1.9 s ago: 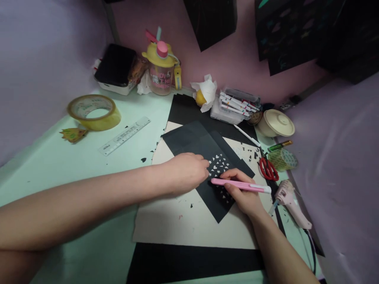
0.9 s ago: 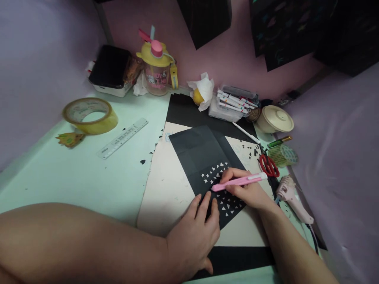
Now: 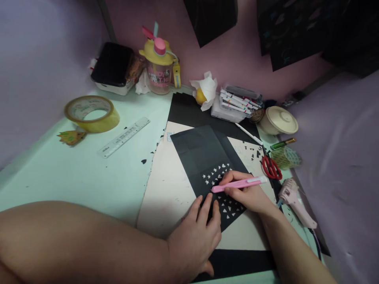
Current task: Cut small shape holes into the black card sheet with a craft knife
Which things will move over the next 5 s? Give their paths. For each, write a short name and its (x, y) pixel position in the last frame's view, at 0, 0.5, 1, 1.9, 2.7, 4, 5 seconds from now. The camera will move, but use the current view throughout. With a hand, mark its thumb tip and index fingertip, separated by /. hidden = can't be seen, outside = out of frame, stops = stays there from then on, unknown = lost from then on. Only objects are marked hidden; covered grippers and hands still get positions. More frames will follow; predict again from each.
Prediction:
right hand: (225, 188)/(224, 188) (225, 187)/(224, 187) (226, 185)/(225, 185) (225, 188)/(223, 189) (225, 185)/(224, 186) (225, 187)/(224, 187) (223, 186)/(219, 176)

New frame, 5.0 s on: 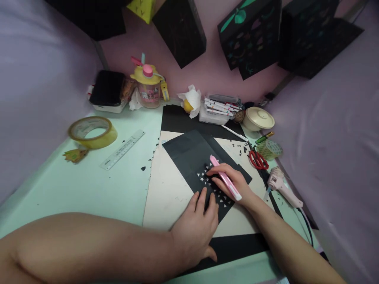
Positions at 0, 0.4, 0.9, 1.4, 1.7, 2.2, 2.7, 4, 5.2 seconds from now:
pink craft knife: (226, 178) (226, 184) (236, 174) (233, 179) (233, 182) (233, 185) (232, 186) (233, 182) (232, 180)
black card sheet with cut-out shapes: (204, 168) (203, 168) (196, 168) (192, 167) stops
left hand: (220, 259)/(218, 206) (220, 259)/(218, 204) (221, 251)/(219, 200) (225, 254)/(221, 199) (221, 250)/(214, 198) (221, 249)/(217, 200) stops
right hand: (216, 180)/(211, 172) (216, 185)/(209, 182) (227, 170)/(220, 163) (220, 176)/(217, 175) (220, 178)/(219, 180) (219, 182)/(222, 185) (218, 182)/(221, 185) (218, 179)/(224, 185) (218, 175)/(224, 183)

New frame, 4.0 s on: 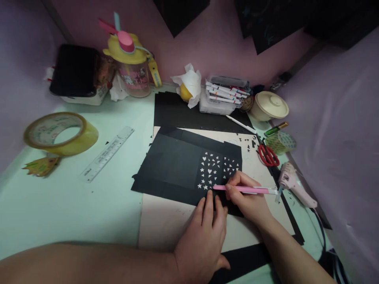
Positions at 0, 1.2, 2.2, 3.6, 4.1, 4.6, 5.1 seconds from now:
pink craft knife: (245, 189) (243, 187) (247, 181) (258, 179) (251, 213) (248, 210) (251, 210)
black card sheet with cut-out shapes: (190, 167) (191, 166) (191, 167) (197, 174) (193, 176) stops
left hand: (232, 264)/(226, 207) (232, 263)/(226, 208) (232, 262)/(226, 207) (231, 255)/(225, 206) stops
right hand: (226, 185)/(233, 192) (226, 181)/(233, 190) (234, 175)/(238, 183) (245, 172)/(247, 179) (239, 205)/(235, 204) (236, 203)/(233, 201) (240, 202)/(235, 200)

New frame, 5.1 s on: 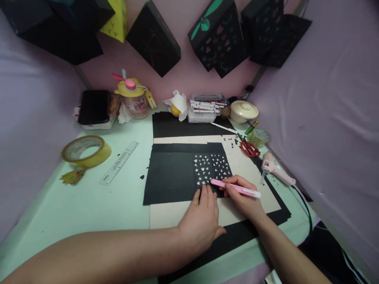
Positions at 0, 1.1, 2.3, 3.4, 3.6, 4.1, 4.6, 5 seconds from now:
pink craft knife: (235, 188) (238, 185) (223, 159) (233, 147) (234, 149) (201, 164) (197, 159) (198, 156)
black card sheet with cut-out shapes: (188, 172) (188, 172) (190, 171) (194, 172) (198, 175) (194, 181) stops
left hand: (226, 230)/(215, 193) (227, 228)/(217, 189) (203, 183)/(192, 153) (156, 158)/(147, 152) (170, 158)/(164, 151) (213, 180)/(205, 176) (200, 174)/(199, 176) (201, 173)/(203, 169)
right hand: (226, 184)/(223, 184) (229, 179)/(227, 181) (218, 154)/(218, 154) (227, 146)/(225, 142) (228, 149)/(224, 143) (210, 182)/(201, 160) (210, 174)/(205, 157) (208, 175)/(203, 159)

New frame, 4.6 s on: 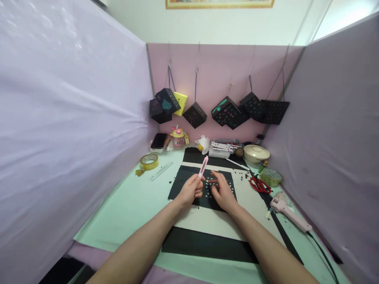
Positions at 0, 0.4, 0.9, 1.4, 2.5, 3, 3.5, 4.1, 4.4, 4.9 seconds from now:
pink craft knife: (203, 168) (206, 170) (241, 170) (238, 168) (228, 174) (227, 177) (229, 180) stops
black card sheet with cut-out shapes: (201, 188) (201, 188) (205, 188) (205, 189) (209, 197) (210, 196) stops
white pen: (237, 164) (237, 164) (237, 164) (237, 164) (237, 164) (237, 164) (237, 162) (238, 159) (224, 171) (247, 171)
left hand: (202, 175)/(203, 181) (205, 180)/(209, 181) (186, 170)/(185, 167) unknown
right hand: (214, 187)/(210, 172) (211, 185)/(210, 174) (236, 167)/(235, 168) (234, 171)/(239, 163) (231, 179)/(228, 175) (229, 180)/(226, 176) (237, 162)/(238, 158) (241, 161)/(239, 157) (223, 170)/(218, 164) (237, 166)/(240, 173)

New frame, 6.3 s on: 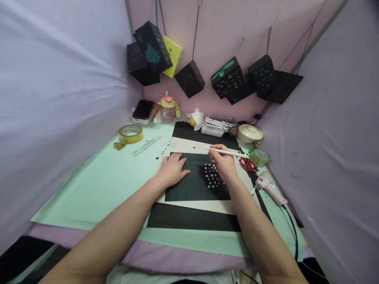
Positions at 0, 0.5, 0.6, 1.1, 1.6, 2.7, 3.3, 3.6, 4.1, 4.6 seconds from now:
white pen: (227, 152) (214, 161) (212, 164) (210, 165) (212, 165) (226, 163) (225, 161) (225, 160) (213, 160) (212, 161)
right hand: (212, 150)/(212, 150) (203, 158)/(201, 160) (201, 160)/(199, 160) (199, 163)/(198, 166) (201, 162)/(202, 168) (213, 156)/(210, 159) unknown

